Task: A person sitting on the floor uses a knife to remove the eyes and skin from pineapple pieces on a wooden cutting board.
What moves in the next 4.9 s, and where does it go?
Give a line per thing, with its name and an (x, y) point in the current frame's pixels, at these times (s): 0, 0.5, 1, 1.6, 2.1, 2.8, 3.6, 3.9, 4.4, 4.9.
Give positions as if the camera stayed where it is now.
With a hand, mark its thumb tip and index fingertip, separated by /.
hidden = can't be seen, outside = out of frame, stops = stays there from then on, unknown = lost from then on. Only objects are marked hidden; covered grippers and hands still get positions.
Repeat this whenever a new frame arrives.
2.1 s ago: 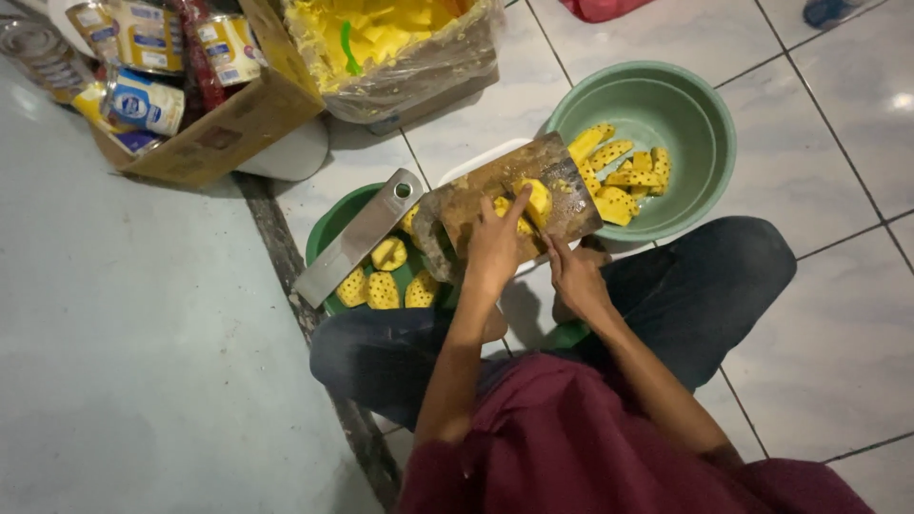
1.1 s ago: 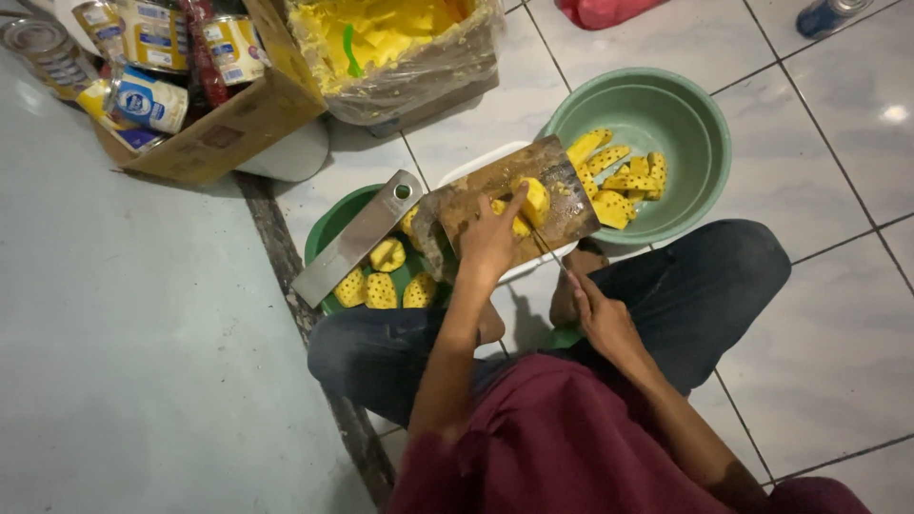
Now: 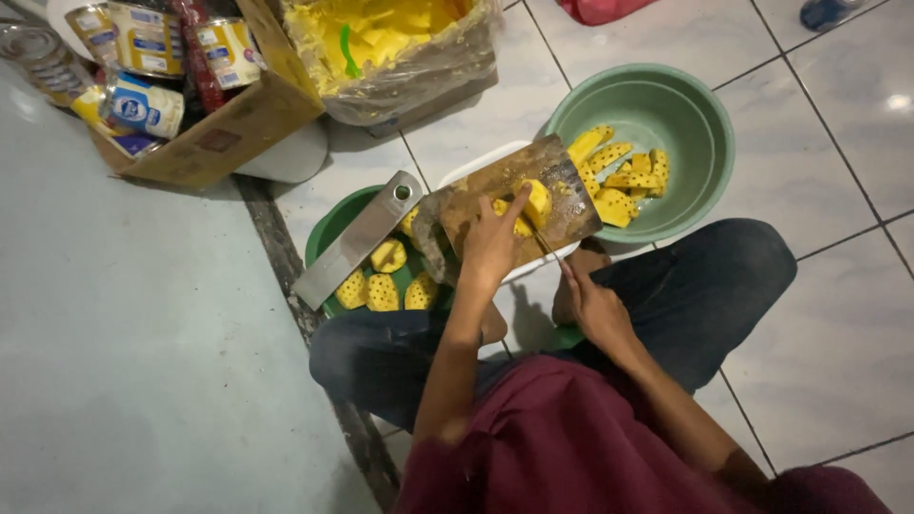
knife with pink handle: (556, 257) (558, 262) (555, 261) (560, 266) (546, 248) (562, 269) (569, 274) (549, 254) (562, 270) (566, 271)
right hand: (568, 281)/(562, 270) (577, 298)/(576, 279) (566, 293)/(568, 270) (579, 300)/(578, 279) (554, 271)/(556, 254) (576, 296)/(577, 277) (588, 312)/(588, 290) (560, 281)/(559, 256) (585, 315)/(579, 278) (593, 319)/(585, 280)

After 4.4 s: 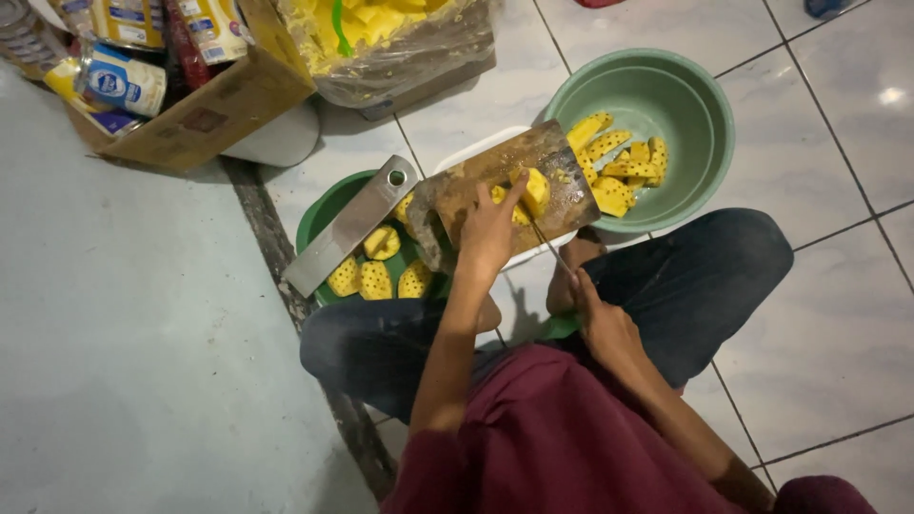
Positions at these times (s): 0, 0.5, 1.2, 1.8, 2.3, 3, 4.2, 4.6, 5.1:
knife with pink handle: (563, 263) (567, 264) (569, 263) (557, 251) (562, 255) (557, 252) (559, 251) (555, 252) (592, 273)
right hand: (585, 309)/(580, 272) (593, 313)/(586, 274) (600, 312)/(588, 271) (585, 298)/(567, 258) (581, 302)/(570, 261) (583, 296)/(567, 255) (586, 305)/(573, 259) (582, 301)/(565, 262) (620, 317)/(616, 286)

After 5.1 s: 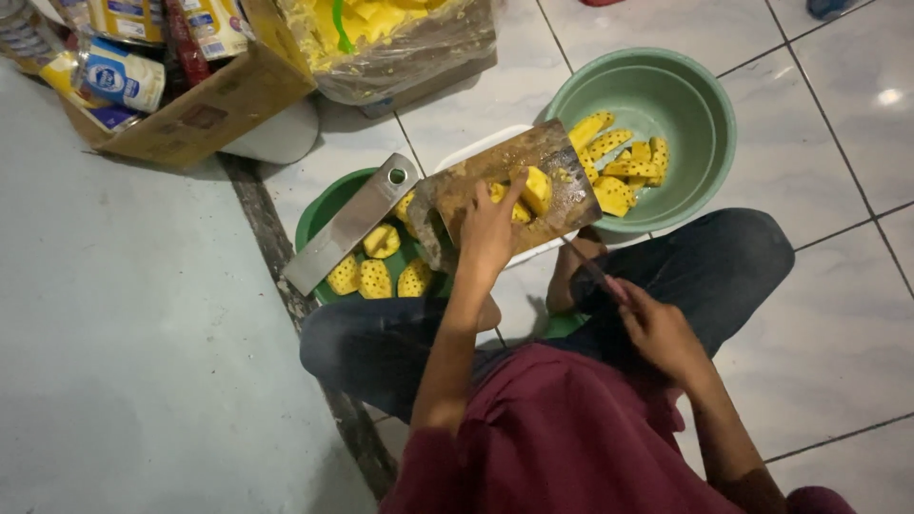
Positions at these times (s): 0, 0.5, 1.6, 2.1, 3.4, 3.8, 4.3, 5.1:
knife with pink handle: (594, 271) (579, 210) (585, 189) (553, 240) (526, 192) (529, 190) (558, 188) (528, 191)
peeled pineapple half: (510, 203) (504, 209) (493, 218) (496, 216) (512, 205) (513, 205) (520, 207) (504, 206)
left hand: (517, 225)/(523, 176) (504, 236)/(501, 190) (515, 245)/(468, 193) (512, 240)/(470, 200) (506, 231)/(509, 208) (510, 225)/(496, 210) (513, 232)/(487, 210) (498, 233)/(470, 217)
right hand: (622, 315)/(617, 284) (583, 238)/(592, 230) (574, 236)/(586, 218) (563, 282)/(563, 259) (520, 240)/(532, 240) (513, 239)/(527, 235) (541, 231)/(547, 213) (526, 240)/(534, 204)

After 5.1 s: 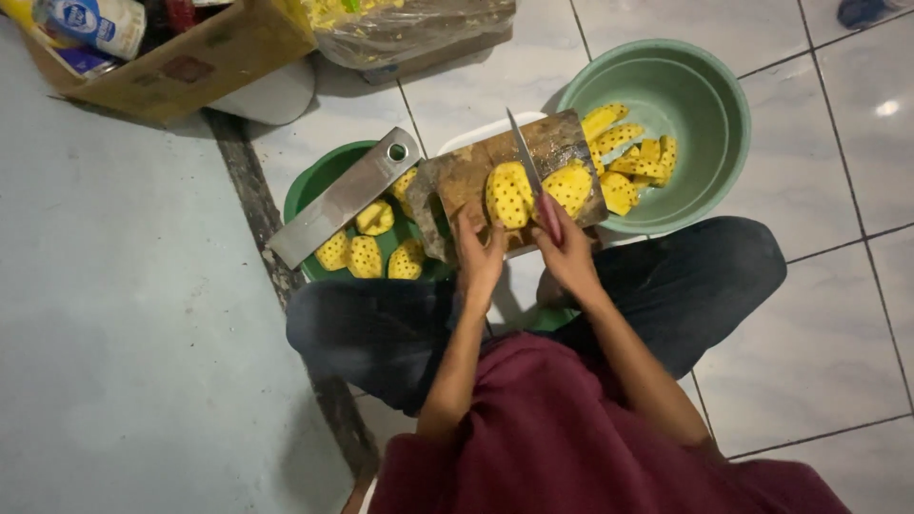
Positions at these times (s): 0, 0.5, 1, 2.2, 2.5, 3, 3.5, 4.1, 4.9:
knife with pink handle: (536, 181) (541, 224) (525, 216) (522, 222) (523, 221) (520, 217) (524, 228) (524, 229) (520, 216)
left hand: (499, 222)/(471, 202) (500, 220)/(481, 205) (507, 217)/(497, 180) (512, 218)/(506, 187) stops
right hand: (528, 232)/(540, 196) (540, 268)/(546, 229) (543, 269)/(534, 227) (543, 277)/(533, 228) (546, 277)/(533, 228) (538, 267)/(528, 217) (546, 287)/(534, 238) (550, 287)/(535, 238) (538, 266)/(529, 217)

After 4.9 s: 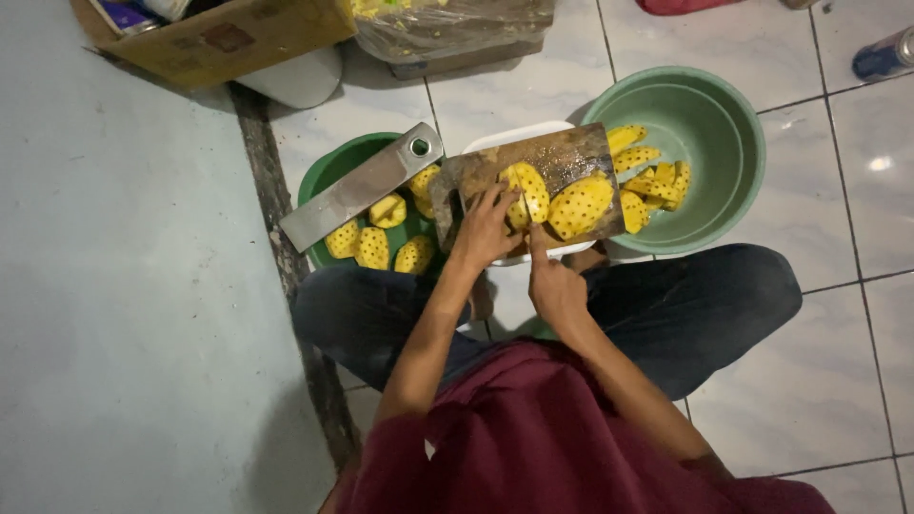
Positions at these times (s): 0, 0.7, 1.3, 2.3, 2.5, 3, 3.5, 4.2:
knife with pink handle: (531, 223) (542, 249) (531, 221) (542, 252) (536, 230) (536, 223) (541, 237) (530, 207)
left hand: (521, 235)/(520, 196) (527, 231)/(519, 192) (524, 227)/(516, 188) (532, 220)/(516, 184) (529, 219)/(517, 183) stops
right hand: (544, 274)/(540, 224) (551, 299)/(552, 252) (542, 275)/(541, 229) (554, 306)/(549, 259) (541, 275)/(544, 234) (539, 268)/(539, 224) (548, 295)/(544, 244) (541, 243)/(536, 202)

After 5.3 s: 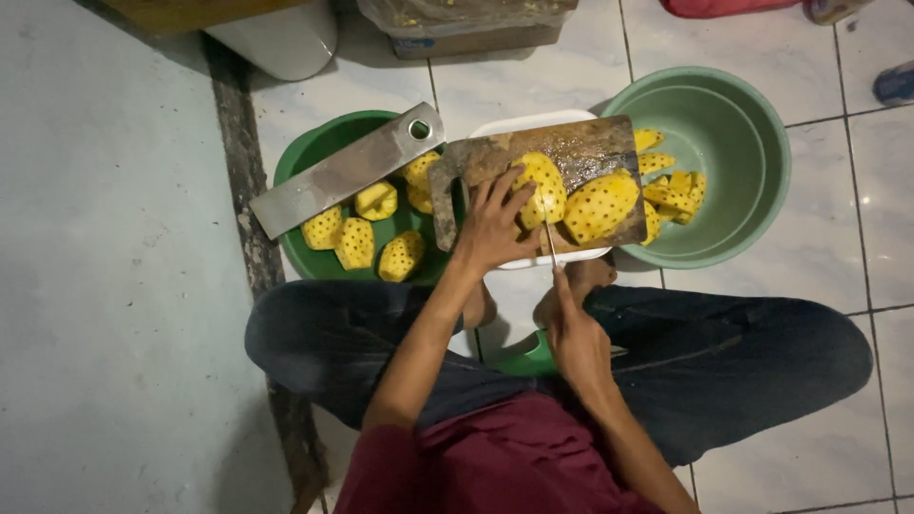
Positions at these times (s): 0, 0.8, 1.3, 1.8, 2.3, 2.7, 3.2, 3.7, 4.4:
knife with pink handle: (554, 260) (563, 257) (556, 260) (550, 228) (556, 258) (547, 220) (559, 271) (549, 213) (548, 213)
right hand: (557, 320)/(557, 269) (566, 309)/(572, 270) (560, 310)/(566, 275) (550, 276)/(558, 235) (552, 310)/(561, 266) (551, 266)/(550, 225) (561, 322)/(563, 278) (553, 254)/(553, 217) (557, 263)/(555, 219)

